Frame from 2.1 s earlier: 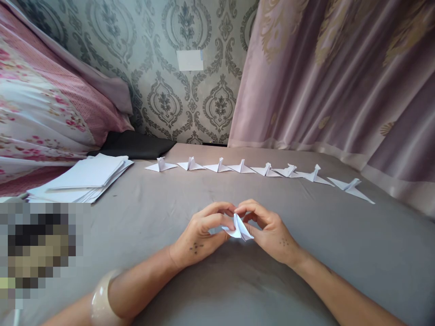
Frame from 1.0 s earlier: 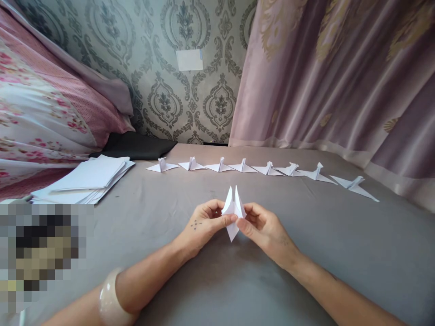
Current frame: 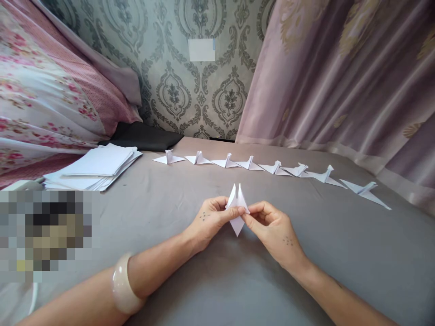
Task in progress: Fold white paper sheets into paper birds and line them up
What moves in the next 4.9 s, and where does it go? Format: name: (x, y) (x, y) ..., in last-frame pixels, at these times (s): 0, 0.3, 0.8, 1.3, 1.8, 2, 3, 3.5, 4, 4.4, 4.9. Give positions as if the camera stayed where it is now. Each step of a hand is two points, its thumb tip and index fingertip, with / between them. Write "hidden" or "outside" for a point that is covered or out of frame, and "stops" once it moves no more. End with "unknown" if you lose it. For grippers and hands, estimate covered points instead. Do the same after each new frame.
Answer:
white folded paper bird: (237, 210) (242, 216) (247, 225) (248, 224) (244, 224) (247, 228) (251, 229) (250, 227) (251, 228) (251, 236) (256, 239)
left hand: (248, 208)/(244, 213) (253, 215)/(250, 219) (259, 227)/(256, 229) (258, 230)/(252, 229) (251, 225)/(250, 222) (252, 225)/(252, 225) (252, 224)/(250, 231) (252, 223)/(249, 228) (253, 225)/(250, 229) (255, 232)/(251, 233) (259, 235)/(255, 237)
right hand: (243, 213)/(247, 214) (250, 208)/(251, 209) (252, 209)/(260, 218) (257, 206)/(259, 213) (258, 217)/(249, 220) (258, 218)/(256, 227) (258, 221)/(258, 206) (264, 214)/(259, 213) (266, 214)/(267, 224) (265, 218)/(264, 213) (263, 209)/(266, 208)

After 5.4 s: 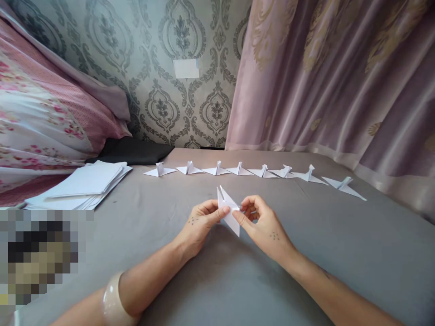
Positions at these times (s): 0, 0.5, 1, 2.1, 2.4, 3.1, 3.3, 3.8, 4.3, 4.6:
white folded paper bird: (229, 211) (231, 215) (229, 216) (224, 221) (224, 222) (224, 222) (224, 223) (226, 219) (227, 216) (228, 216)
left hand: (231, 207)/(231, 210) (236, 214)/(233, 222) (232, 210)/(232, 224) (213, 225)/(221, 219) (216, 216)/(219, 221) (217, 215)/(216, 221) (217, 216)/(216, 220) (221, 226)/(223, 228) (229, 229)/(223, 231) (237, 231)/(227, 222)
right hand: (235, 211)/(240, 209) (235, 208)/(235, 216) (234, 212)/(233, 221) (236, 226)/(229, 222) (233, 224)/(231, 225) (233, 218)/(234, 227) (233, 218)/(234, 227) (241, 233)/(228, 222) (246, 230)/(234, 227) (248, 222)/(240, 217)

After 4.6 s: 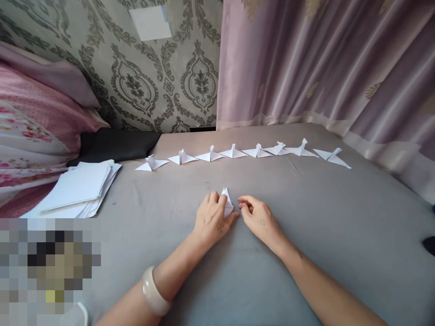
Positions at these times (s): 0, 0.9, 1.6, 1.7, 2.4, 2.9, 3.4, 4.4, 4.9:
white folded paper bird: (227, 202) (225, 199) (224, 203) (225, 209) (225, 188) (235, 201) (231, 208) (231, 201) (231, 201)
left hand: (236, 214)/(226, 207) (225, 211)/(225, 205) (223, 206)/(222, 195) (225, 209)/(223, 200) (224, 193)/(225, 188) (226, 197)/(223, 195) (219, 216)/(227, 209) (223, 206)/(224, 210) (224, 207)/(226, 206)
right hand: (245, 205)/(237, 201) (235, 216)/(227, 204) (240, 208)/(235, 202) (240, 208)/(234, 202) (230, 216)/(228, 193) (242, 205)/(232, 200) (242, 216)/(235, 211) (239, 206)/(239, 211) (238, 207)/(241, 210)

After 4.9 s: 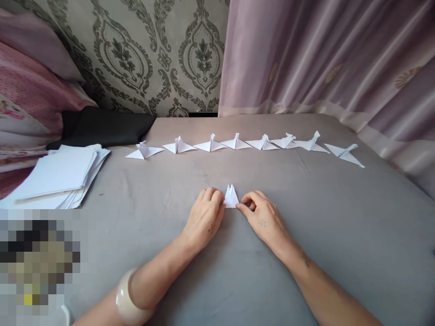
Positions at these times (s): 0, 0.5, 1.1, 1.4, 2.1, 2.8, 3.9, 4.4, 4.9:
white folded paper bird: (231, 198) (232, 197) (232, 212) (230, 211) (227, 207) stops
left hand: (223, 205)/(225, 204) (224, 221)/(231, 214) (225, 205)/(224, 200) (227, 211)/(231, 211) (230, 214)/(229, 197) (221, 204)/(222, 206) (226, 201)/(227, 202) (227, 201)/(227, 203) (226, 202)/(231, 202)
right hand: (239, 205)/(241, 208) (246, 220)/(234, 212) (250, 214)/(232, 217) (249, 216)/(235, 219) (236, 214)/(232, 200) (236, 205)/(232, 208) (232, 206)/(231, 206) (230, 198)/(231, 207) (232, 201)/(230, 205)

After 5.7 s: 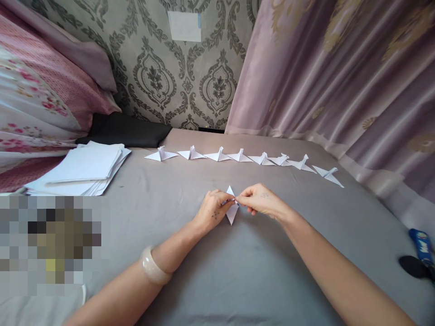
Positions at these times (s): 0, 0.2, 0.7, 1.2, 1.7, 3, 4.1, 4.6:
white folded paper bird: (232, 205) (231, 205) (231, 206) (233, 206) (234, 206) (230, 195) (231, 203) (230, 204)
left hand: (233, 202)/(237, 203) (233, 202)/(237, 203) (233, 201)/(237, 201) (235, 202)/(239, 204) (235, 202)/(237, 204) (228, 211)/(230, 196) (230, 201)/(231, 204) (230, 202)/(233, 206)
right hand: (237, 202)/(241, 206) (235, 201)/(241, 205) (236, 200)/(238, 205) (238, 203)/(240, 206) (239, 200)/(238, 204) (238, 207)/(230, 197) (238, 203)/(236, 199) (235, 201)/(233, 204)

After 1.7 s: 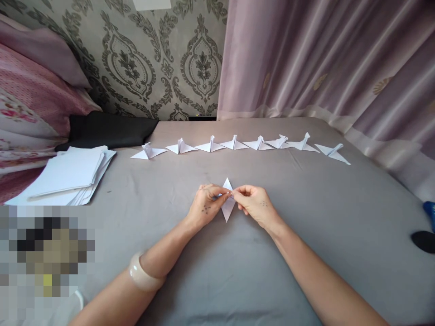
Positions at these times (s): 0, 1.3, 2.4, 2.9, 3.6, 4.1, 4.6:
white folded paper bird: (228, 199) (224, 188) (225, 197) stops
left hand: (229, 195)/(232, 197) (223, 206)/(224, 189) (224, 195)/(225, 197) (223, 195)/(228, 199) (229, 197)/(231, 198) stops
right hand: (232, 193)/(233, 196) (233, 200)/(224, 191) (232, 196)/(230, 192) (228, 195)/(227, 198) (234, 192)/(232, 199) stops

